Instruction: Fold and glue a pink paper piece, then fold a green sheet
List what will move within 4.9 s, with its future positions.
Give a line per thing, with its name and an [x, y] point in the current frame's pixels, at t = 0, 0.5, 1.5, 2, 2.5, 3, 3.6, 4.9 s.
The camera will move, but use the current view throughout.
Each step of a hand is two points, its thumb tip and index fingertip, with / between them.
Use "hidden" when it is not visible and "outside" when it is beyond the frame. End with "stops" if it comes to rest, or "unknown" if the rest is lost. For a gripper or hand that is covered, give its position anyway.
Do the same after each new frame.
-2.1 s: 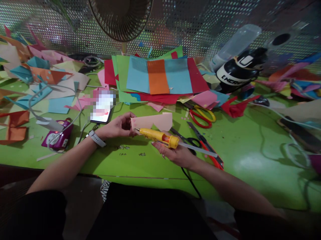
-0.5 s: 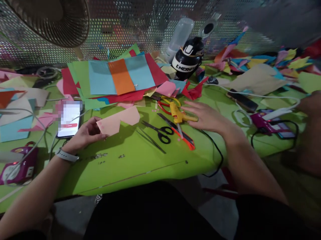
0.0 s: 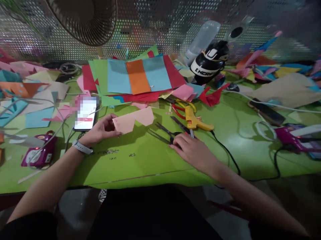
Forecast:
metal tweezers: [160, 137] [187, 128] [197, 110] [197, 110] [197, 110] [194, 111] [186, 122] [148, 126]
right hand: [172, 144]/[176, 147] [178, 127]/[175, 128] [184, 108]/[181, 109] [184, 108]/[181, 108] [184, 107]/[182, 108] [183, 109]/[180, 110] [171, 121]/[168, 119] [144, 124]/[142, 125]

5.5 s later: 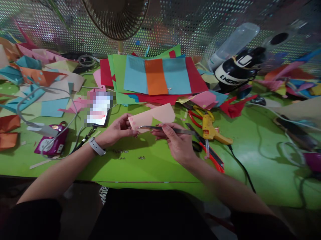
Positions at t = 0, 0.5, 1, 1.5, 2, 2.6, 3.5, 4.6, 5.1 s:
metal tweezers: [166, 129] [166, 130] [166, 129] [166, 129] [168, 129] [168, 132] [168, 132] [179, 127] [187, 123]
right hand: [162, 127]/[158, 126] [163, 127]/[159, 127] [163, 126]/[159, 127] [163, 126]/[159, 126] [164, 126]/[164, 126] [162, 128]/[161, 129] [162, 129]/[162, 129] [173, 125]/[173, 124] [188, 118]/[184, 119]

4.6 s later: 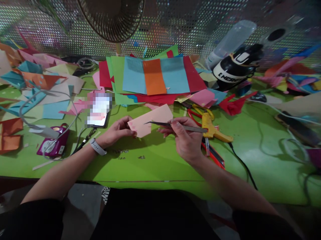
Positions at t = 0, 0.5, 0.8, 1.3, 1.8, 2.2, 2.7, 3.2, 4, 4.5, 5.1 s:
pink folded paper piece: [150, 119] [150, 118] [147, 121] [148, 122] [152, 115] [140, 118] [131, 113] [128, 114] [127, 115] [126, 116] [128, 116]
yellow hot glue gun: [211, 128] [211, 128] [211, 128] [211, 128] [211, 128] [211, 128] [211, 128] [211, 128] [222, 123] [186, 127] [175, 128]
metal tweezers: [177, 126] [184, 122] [214, 110] [182, 122] [186, 120] [173, 126] [209, 110] [177, 139] stops
left hand: [136, 134]/[133, 128] [135, 133]/[133, 128] [129, 120]/[127, 127] [125, 114]/[130, 116] [117, 108]/[128, 106] [142, 129]/[143, 124] [140, 123]/[135, 116] [137, 121]/[133, 116] [137, 120]/[132, 117] [135, 120]/[131, 117] [138, 122]/[134, 121]
right hand: [171, 124]/[171, 123] [185, 116]/[182, 117] [214, 102]/[199, 100] [164, 121]/[167, 116] [168, 117]/[172, 112] [159, 125]/[159, 117] [223, 103]/[191, 101] [192, 140]/[177, 133] [218, 133]/[222, 123] [173, 132]/[175, 133] [164, 135]/[170, 135]

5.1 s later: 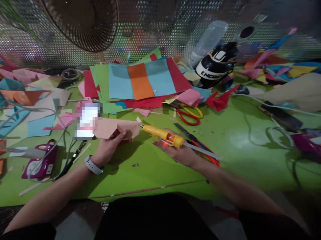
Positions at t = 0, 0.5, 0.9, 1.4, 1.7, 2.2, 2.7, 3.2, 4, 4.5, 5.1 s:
yellow hot glue gun: [163, 135] [163, 135] [163, 135] [182, 136] [201, 126] stops
metal tweezers: [168, 145] [168, 145] [168, 145] [168, 145] [168, 145] [168, 145] [187, 142] [190, 140] [200, 119] [200, 116] [203, 116]
left hand: [127, 132]/[124, 131] [126, 132]/[124, 130] [127, 132]/[124, 129] [125, 130]/[121, 130] [126, 129]/[122, 127] [126, 129]/[122, 126] [126, 129]/[122, 126] [125, 128]/[122, 124] [127, 127]/[123, 126] stops
right hand: [154, 143]/[160, 141] [154, 142]/[161, 143] [154, 141]/[161, 142] [182, 139]/[180, 134] [209, 132]/[200, 124] [168, 148]/[172, 145] [185, 140]/[176, 134] [177, 141]/[173, 143] [186, 116]/[183, 116] [185, 114]/[182, 114] [187, 114]/[183, 114]

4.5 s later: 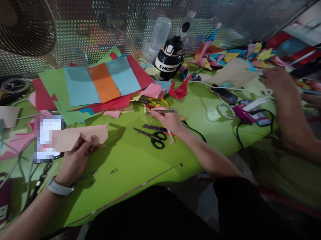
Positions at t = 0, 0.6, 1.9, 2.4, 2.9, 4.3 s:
pink folded paper piece: [80, 135] [80, 136] [75, 141] [80, 145] [88, 142] [88, 141]
metal tweezers: [162, 111] [164, 110] [132, 121] [129, 125] [132, 123] [136, 127]
left hand: [94, 138]/[90, 139] [94, 139]/[91, 139] [88, 143]/[87, 143] [92, 145]/[91, 145] [97, 147]/[97, 144] [98, 147]/[97, 146]
right hand: [151, 112]/[149, 112] [152, 111]/[150, 112] [121, 116]/[120, 118] [121, 120]/[120, 122] [120, 124]/[123, 123] [122, 131]/[127, 125]

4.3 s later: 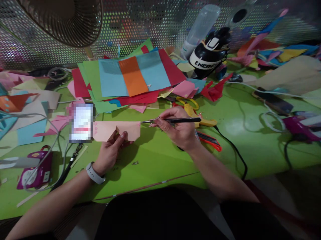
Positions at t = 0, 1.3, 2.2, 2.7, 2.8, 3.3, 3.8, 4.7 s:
metal tweezers: [172, 121] [178, 124] [173, 121] [173, 122] [173, 123] [172, 122] [173, 130] [170, 137]
right hand: [154, 123]/[160, 118] [161, 120]/[156, 111] [167, 124]/[158, 116] [171, 125]/[160, 118] [176, 123]/[161, 119] [164, 126]/[161, 120] [158, 134]/[156, 125] [157, 136]/[154, 130]

